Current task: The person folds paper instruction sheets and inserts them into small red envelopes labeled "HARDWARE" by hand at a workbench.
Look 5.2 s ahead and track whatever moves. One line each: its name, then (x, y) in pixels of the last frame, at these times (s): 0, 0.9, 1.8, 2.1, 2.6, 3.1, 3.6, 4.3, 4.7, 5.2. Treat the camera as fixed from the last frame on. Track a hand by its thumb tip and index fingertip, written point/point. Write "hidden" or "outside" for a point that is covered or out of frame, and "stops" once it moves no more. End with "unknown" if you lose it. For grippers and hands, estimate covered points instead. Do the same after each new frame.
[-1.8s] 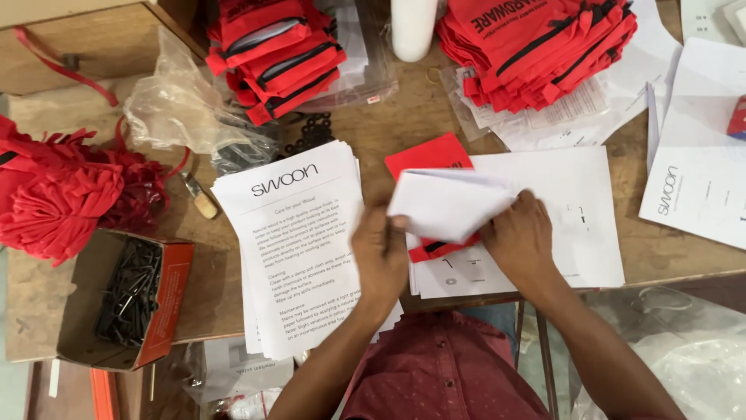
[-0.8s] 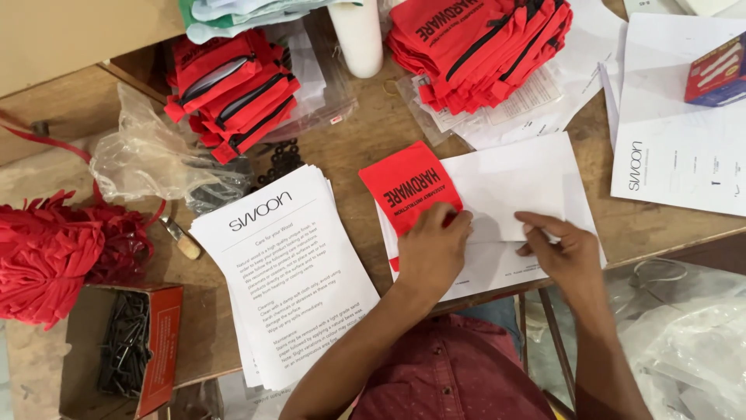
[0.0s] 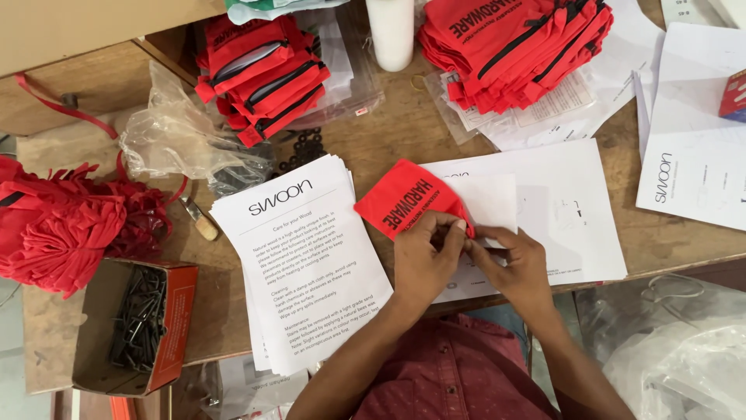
folded white instruction sheet: (484, 207) (501, 186) (525, 233) (528, 226) (518, 214) (518, 210) (522, 219) (528, 224) stops
red HARDWARE zip pouch: (414, 204) (435, 187) (432, 198) (430, 205) (419, 210) (416, 210) (420, 217) (422, 216) (418, 216) (424, 217)
left hand: (461, 225)/(460, 222) (451, 233)/(444, 218) (459, 237)/(462, 227) (458, 245)/(463, 229) (446, 247)/(463, 230) (448, 239)/(457, 229) (450, 243)/(432, 205) (461, 264)/(457, 220) (464, 269)/(457, 241) (451, 283)/(474, 257)
right hand: (472, 244)/(473, 227) (512, 211)/(511, 203) (538, 264)/(527, 253) (539, 258)/(528, 248) (523, 253)/(518, 234) (492, 262)/(477, 234) (476, 262)/(462, 237) (478, 263)/(459, 244) (474, 263)/(461, 241) (480, 237)/(487, 192)

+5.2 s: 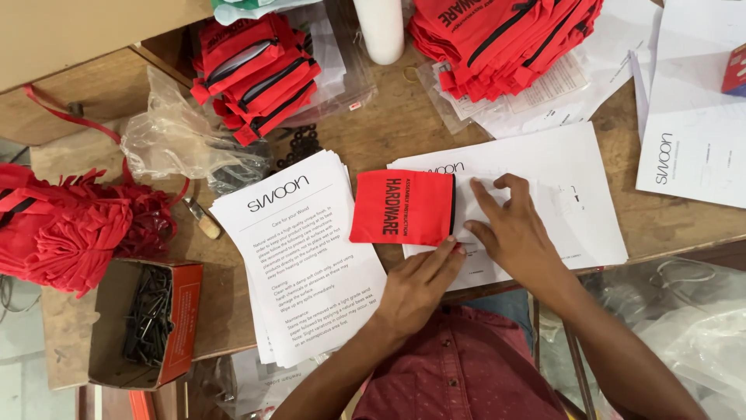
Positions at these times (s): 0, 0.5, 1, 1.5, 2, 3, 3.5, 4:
folded white instruction sheet: (492, 210) (488, 227) (469, 230) (464, 244) (454, 227) (477, 222) (482, 219) (479, 235)
red HARDWARE zip pouch: (403, 208) (399, 199) (392, 171) (378, 192) (403, 179) (419, 178) (432, 162) (395, 167)
left hand: (439, 274)/(459, 247) (456, 213)/(448, 186) (437, 201)/(439, 181) (437, 209)/(442, 187) (400, 198)/(357, 175) (444, 215)/(416, 184) (440, 211)/(372, 188) (453, 214)/(455, 198)
right hand: (467, 227)/(471, 182) (475, 193)/(474, 179) (477, 207)/(486, 181) (493, 237)/(487, 225) (492, 226)/(484, 218) (508, 218)/(508, 207) (498, 234)/(496, 225) (487, 245)/(486, 228)

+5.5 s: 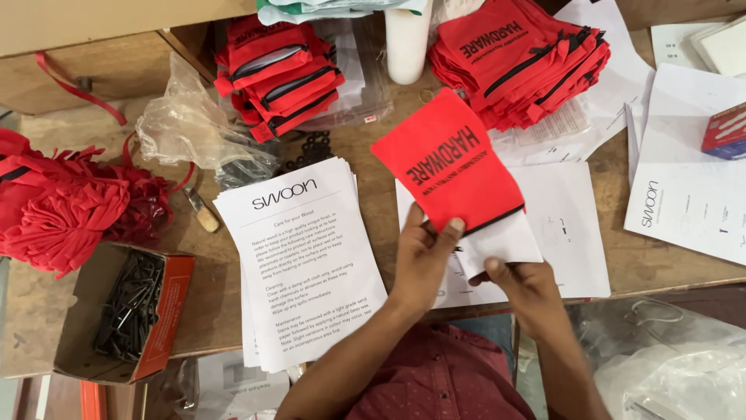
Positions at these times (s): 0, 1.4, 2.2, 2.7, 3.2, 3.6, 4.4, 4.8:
folded white instruction sheet: (494, 239) (513, 246) (471, 245) hidden hidden hidden hidden hidden
red HARDWARE zip pouch: (449, 166) (448, 212) (459, 184) (459, 188) (441, 187) (304, 92) (277, 91) (277, 91)
left hand: (460, 221)/(452, 197) (494, 260)/(489, 235) (461, 242)/(443, 203) (453, 239)/(441, 219) (433, 239)/(417, 207) (368, 263)/(356, 238) (376, 340)/(376, 303) (375, 326)/(373, 297)
right hand: (496, 258)/(487, 252) (501, 252)/(519, 232) (498, 249)/(521, 214) (503, 243)/(507, 231) (495, 230)/(492, 203) (360, 105)/(355, 93) (389, 167)/(387, 152) (450, 307)/(448, 263)

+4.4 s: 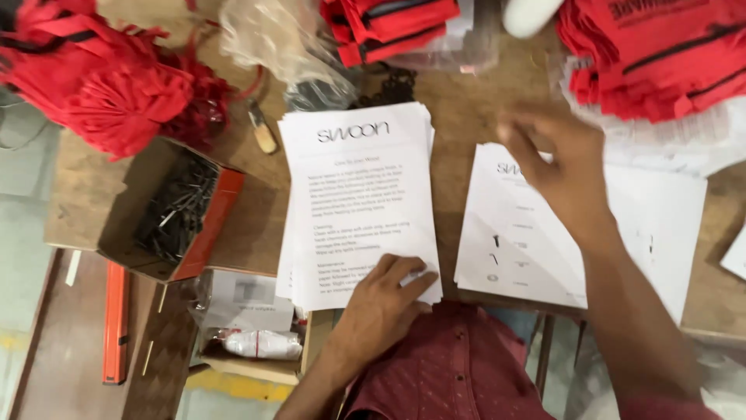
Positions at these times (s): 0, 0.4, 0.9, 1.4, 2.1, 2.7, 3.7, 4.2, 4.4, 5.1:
white SWOON assembly diagram sheet: (565, 239) (565, 239) (592, 231) (592, 230) (582, 221) (573, 221) (616, 214) (635, 218) (612, 228) (597, 233)
left hand: (424, 313)/(435, 277) (428, 299)/(434, 270) (421, 270)/(411, 255) (420, 259)/(431, 246) (478, 294)/(497, 280) (469, 253)/(443, 216) (473, 226)/(446, 194) (483, 227)/(464, 229) (460, 204)/(444, 187) (455, 188)/(456, 167)
right hand: (502, 132)/(508, 114) (511, 301)/(523, 254) (526, 280)/(524, 267) (587, 262)/(602, 258) (525, 276)/(521, 253) (516, 289)/(515, 274) (658, 250)/(686, 224) (625, 251)/(650, 226) (659, 246)/(684, 235) (685, 271)/(718, 243)

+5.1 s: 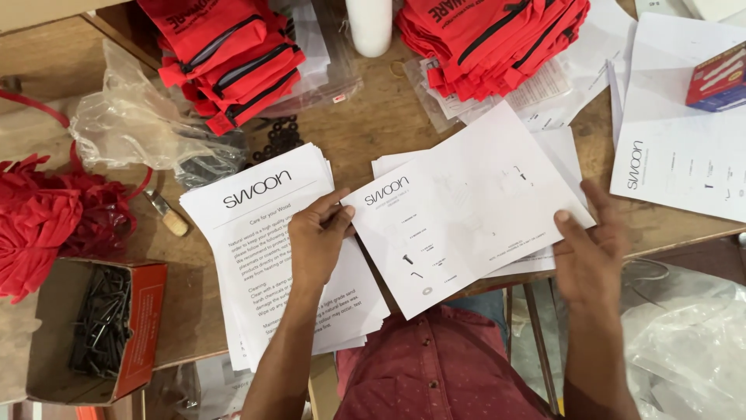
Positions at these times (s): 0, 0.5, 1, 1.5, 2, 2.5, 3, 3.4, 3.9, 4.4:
white SWOON assembly diagram sheet: (466, 210) (416, 229) (410, 230) (414, 230) (413, 229) (415, 232) (468, 171) (414, 195) (410, 201) (414, 204)
left hand: (351, 209)/(348, 190) (352, 211)/(345, 188) (351, 212)/(346, 190) (354, 208)/(348, 189) (354, 208)/(351, 190) (352, 211)/(345, 190) (395, 195)/(390, 162) (445, 279)/(433, 242) (422, 286)/(415, 261) (422, 281)/(412, 259)
right hand: (558, 214)/(576, 180) (460, 277)/(426, 262) (451, 288)/(413, 272) (421, 244)/(420, 197) (416, 209)/(422, 173) (487, 296)/(483, 278) (488, 206)/(489, 210) (474, 223)/(463, 197) (460, 239)/(428, 210) (460, 245)/(425, 214)

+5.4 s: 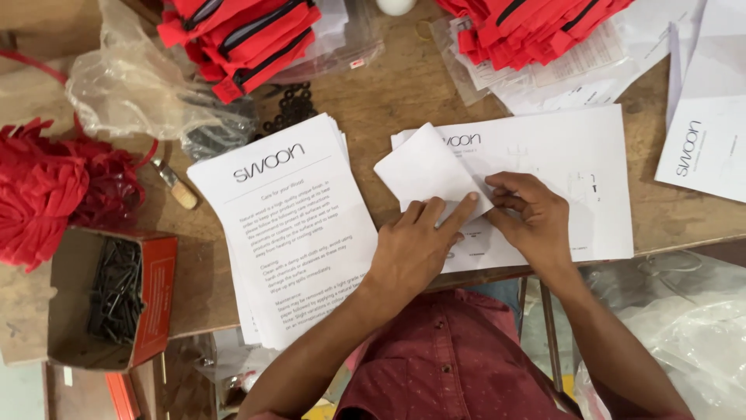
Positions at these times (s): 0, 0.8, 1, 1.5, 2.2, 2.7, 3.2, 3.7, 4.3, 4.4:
white SWOON assembly diagram sheet: (429, 181) (433, 178) (436, 189) (432, 184) (449, 182) (430, 182) (421, 199) (414, 200) (436, 191) (473, 195)
red HARDWARE zip pouch: outside outside outside outside outside outside outside outside (362, 163) (362, 163)
left hand: (460, 236)/(466, 202) (467, 238)/(476, 179) (462, 206)/(451, 147) (446, 202)/(416, 116) (463, 198)/(422, 113) (396, 175)/(389, 184) (387, 189)/(377, 192) (379, 193)/(373, 192) (381, 199)/(384, 182) (425, 204)/(422, 176)
right hand: (488, 209)/(490, 179) (509, 230)/(495, 199) (507, 232)/(496, 200) (452, 197)/(449, 146) (491, 208)/(500, 194) (526, 84)/(533, 53) (503, 9)/outside (502, 36)/(499, 28) (463, 227)/(489, 154) (483, 214)/(551, 140)

